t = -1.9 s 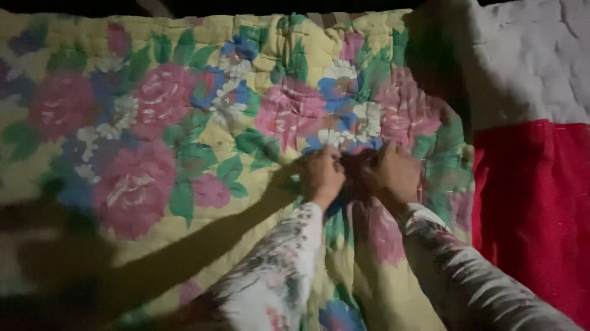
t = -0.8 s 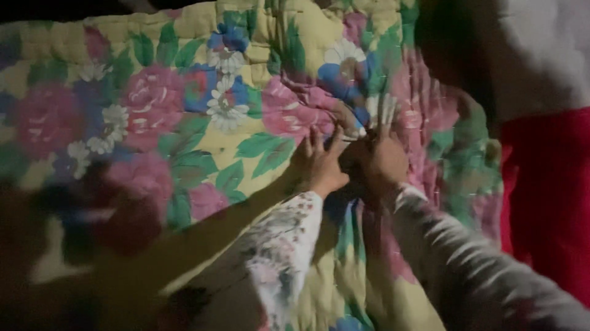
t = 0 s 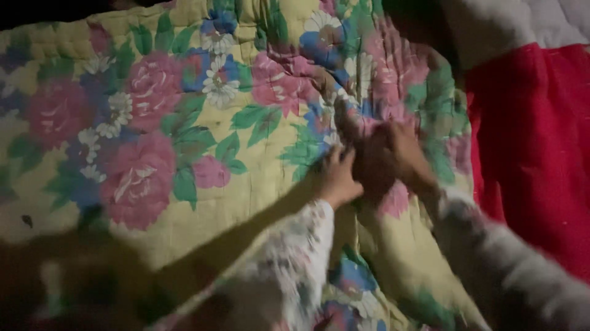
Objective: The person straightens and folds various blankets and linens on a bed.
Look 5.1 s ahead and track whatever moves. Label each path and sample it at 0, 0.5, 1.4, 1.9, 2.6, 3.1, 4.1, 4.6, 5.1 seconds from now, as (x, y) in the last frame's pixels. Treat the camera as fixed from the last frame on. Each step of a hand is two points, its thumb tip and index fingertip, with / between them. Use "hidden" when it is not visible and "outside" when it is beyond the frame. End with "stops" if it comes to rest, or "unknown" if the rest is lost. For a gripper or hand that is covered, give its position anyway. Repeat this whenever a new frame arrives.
patchwork quilt with floral, red and white panels: (364, 188) (362, 191) (388, 211) (381, 210) (410, 217) (385, 209) (482, 250) (508, 259) (507, 256)
left hand: (359, 186)/(351, 147) (400, 251)/(372, 196) (463, 286)/(450, 253) (503, 295)/(470, 263) outside/(538, 294) outside/(521, 281) outside outside outside
right hand: (379, 144)/(383, 135) (418, 226)/(451, 196) (524, 234)/(533, 227) (560, 273)/(584, 263) outside outside outside outside outside

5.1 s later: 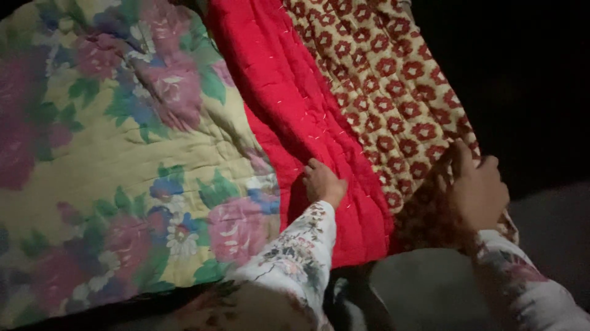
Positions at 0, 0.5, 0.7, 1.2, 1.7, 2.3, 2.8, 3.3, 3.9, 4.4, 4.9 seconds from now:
patchwork quilt with floral, red and white panels: (189, 131) (179, 132) (180, 132) (179, 127) (198, 105) (212, 94) (213, 94) (195, 107) (185, 126) (188, 123) (184, 116)
left hand: (341, 181)/(315, 165) (331, 184)/(311, 164) (329, 180)/(311, 163) (324, 133)/(306, 119) (358, 64)/(339, 54) (364, 62)/(347, 48) (383, 45)/(373, 41) (315, 119)/(297, 106) (330, 152)/(296, 136) (322, 148)/(310, 145) (301, 94)/(280, 93)
right hand: (442, 175)/(462, 142) (483, 188)/(470, 156) (483, 190)/(473, 161) (440, 146)/(451, 114) (399, 78)/(423, 46) (400, 62)/(421, 51) (433, 59)/(454, 49) (401, 103)/(406, 107) (334, 190)/(365, 182) (328, 197)/(343, 181) (314, 168)/(345, 155)

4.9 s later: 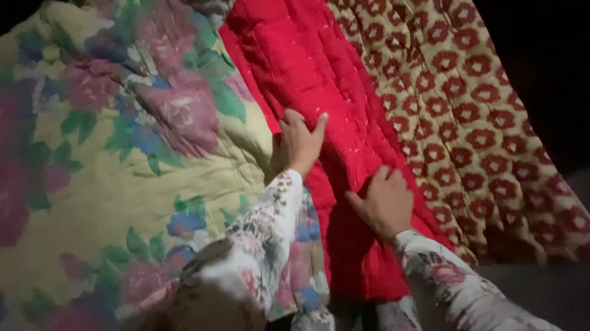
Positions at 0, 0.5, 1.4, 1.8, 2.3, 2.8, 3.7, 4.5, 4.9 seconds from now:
patchwork quilt with floral, red and white panels: (198, 156) (201, 144) (191, 122) (167, 80) (175, 48) (174, 64) (166, 83) (185, 109) (184, 115)
left hand: (328, 116)/(302, 117) (310, 109)/(282, 83) (275, 45)/(257, 8) (268, 12)/outside (270, 24)/outside (272, 23)/outside (258, 4)/outside (302, 56)/(270, 8) (291, 53)/(259, 6)
right hand: (351, 197)/(384, 179) (338, 152)/(342, 128) (305, 64)/(311, 55) outside outside outside outside (334, 28)/outside (328, 34)/outside

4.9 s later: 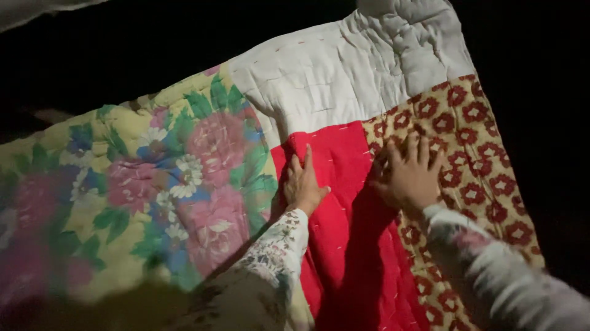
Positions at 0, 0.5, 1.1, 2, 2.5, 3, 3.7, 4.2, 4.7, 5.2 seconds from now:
patchwork quilt with floral, red and white panels: (217, 253) (219, 275) (222, 297) (220, 318) (221, 308) (218, 312) (225, 291) (214, 293) (218, 286) (211, 299)
left hand: (331, 190)/(306, 143) (335, 205)/(300, 162) (345, 266)/(321, 230) outside outside/(303, 311) outside (293, 279)/(262, 263) (279, 286)/(254, 274) outside outside
right hand: (372, 185)/(391, 140) (346, 229)/(361, 183) (352, 309)/(370, 280) outside outside outside outside/(316, 330) outside outside outside

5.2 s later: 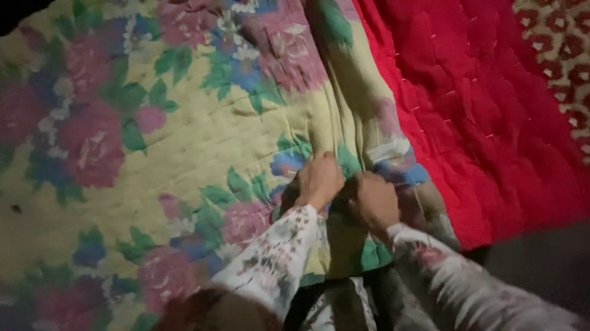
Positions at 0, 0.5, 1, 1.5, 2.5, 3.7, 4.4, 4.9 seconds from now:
patchwork quilt with floral, red and white panels: (300, 97) (298, 95) (302, 101) (299, 99) (299, 89) (293, 73) (300, 98) (292, 105)
left hand: (336, 166)/(331, 158) (338, 169)/(330, 166) (337, 180)/(352, 161) (330, 178)/(330, 173) (315, 121)/(301, 116) (291, 75)/(271, 70) (321, 133)/(294, 119) (307, 131)/(264, 127)
right hand: (351, 193)/(354, 187) (356, 225)/(377, 204) (377, 207)/(378, 205) (351, 226)/(357, 228) (360, 154)/(373, 143) (334, 113)/(342, 78) (318, 177)/(324, 147) (303, 176)/(318, 141)

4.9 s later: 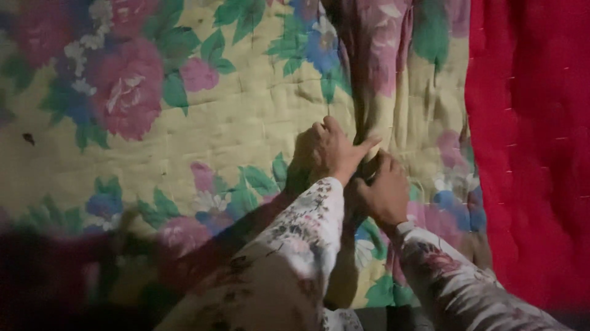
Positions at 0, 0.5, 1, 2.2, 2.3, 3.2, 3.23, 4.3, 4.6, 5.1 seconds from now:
patchwork quilt with floral, red and white panels: (369, 101) (369, 106) (352, 106) (352, 108) (354, 106) (344, 90) (344, 92) (339, 86) (340, 93) (334, 99)
left hand: (379, 137)/(328, 117) (325, 151)/(303, 132) (321, 161)/(291, 147) (316, 199)/(293, 173) (327, 184)/(294, 157) (313, 107)/(303, 101) (313, 107)/(302, 98) (320, 70)/(300, 52) (310, 75)/(294, 68) (265, 131)/(251, 110)
right hand: (357, 182)/(384, 149) (357, 184)/(384, 150) (331, 202)/(346, 195) (313, 252)/(329, 231) (316, 243)/(329, 227) (342, 112)/(359, 89) (340, 114)/(355, 89) (372, 63)/(369, 69) (314, 128)/(322, 91) (280, 153)/(288, 132)

